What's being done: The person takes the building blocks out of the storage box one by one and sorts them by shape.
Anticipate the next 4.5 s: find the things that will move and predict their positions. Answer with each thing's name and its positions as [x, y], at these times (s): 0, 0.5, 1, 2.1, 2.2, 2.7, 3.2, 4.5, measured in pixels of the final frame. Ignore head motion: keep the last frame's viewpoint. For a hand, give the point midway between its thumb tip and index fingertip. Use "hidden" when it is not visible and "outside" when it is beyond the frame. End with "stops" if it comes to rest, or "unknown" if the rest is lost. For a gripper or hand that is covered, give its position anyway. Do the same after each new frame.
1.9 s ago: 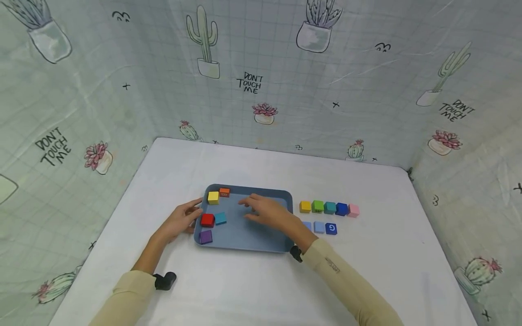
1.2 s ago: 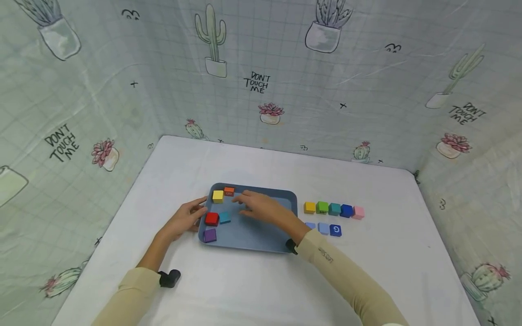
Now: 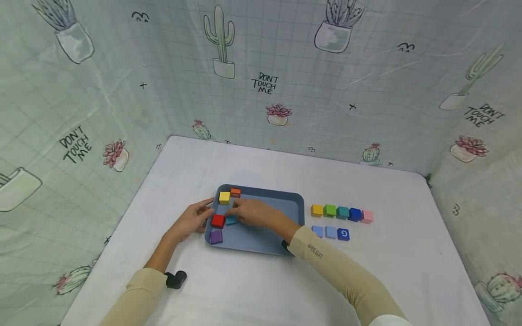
teal cube block: [231, 220] [237, 218] [238, 218] [245, 216] [247, 215] [258, 212] [268, 212] [306, 205]
right hand: [229, 219] [238, 216] [239, 220] [244, 218] [246, 217] [256, 213] [268, 214] [307, 208]

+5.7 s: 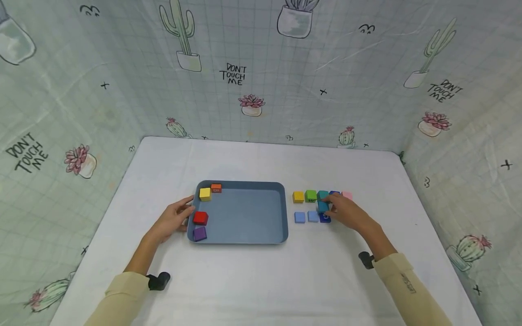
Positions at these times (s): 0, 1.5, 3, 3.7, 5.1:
teal cube block: [323, 206] [336, 216] stops
right hand: [323, 210] [335, 218] [277, 197] [251, 199] [218, 195]

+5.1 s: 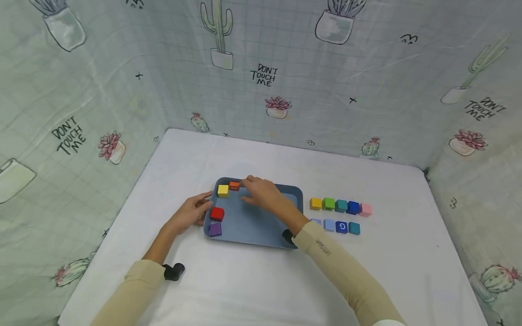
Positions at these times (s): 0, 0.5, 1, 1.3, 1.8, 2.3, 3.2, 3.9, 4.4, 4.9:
right hand: [239, 194] [231, 195] [226, 194] [223, 193] [223, 193] [221, 196] [227, 197] [219, 226] [221, 228] [219, 232]

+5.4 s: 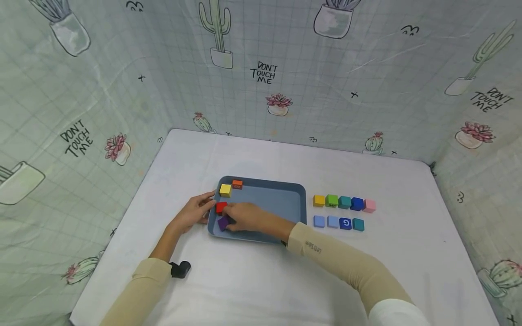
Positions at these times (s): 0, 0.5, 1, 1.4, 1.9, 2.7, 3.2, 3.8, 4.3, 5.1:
purple cube block: [223, 223] [233, 220] [243, 217] [252, 216] [258, 213] [268, 211] [274, 211] [280, 208] [284, 210] [293, 210]
right hand: [224, 224] [232, 221] [244, 218] [252, 217] [259, 214] [270, 213] [276, 212] [282, 211] [286, 213] [295, 214]

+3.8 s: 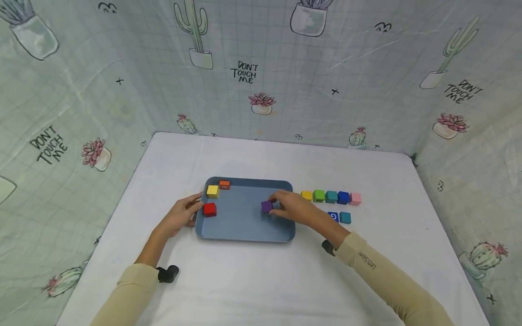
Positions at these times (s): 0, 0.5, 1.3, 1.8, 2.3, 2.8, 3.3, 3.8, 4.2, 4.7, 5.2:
purple cube block: [267, 206] [270, 208] [279, 208] [288, 210] [296, 208] [301, 207] [306, 206] [307, 206] [312, 206] [317, 205] [321, 205]
right hand: [269, 209] [272, 210] [281, 211] [290, 212] [298, 211] [303, 210] [307, 209] [309, 208] [313, 209] [319, 208] [322, 208]

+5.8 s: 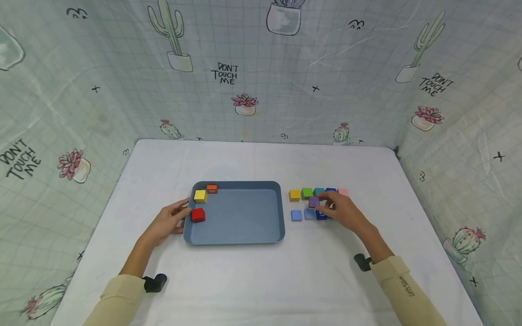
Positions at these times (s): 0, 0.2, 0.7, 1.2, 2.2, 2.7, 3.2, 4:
purple cube block: [314, 202] [314, 202] [317, 203] [321, 205] [327, 206] [331, 204] [336, 203] [340, 204]
right hand: [316, 205] [317, 204] [319, 205] [323, 208] [329, 209] [333, 207] [340, 206] [344, 208]

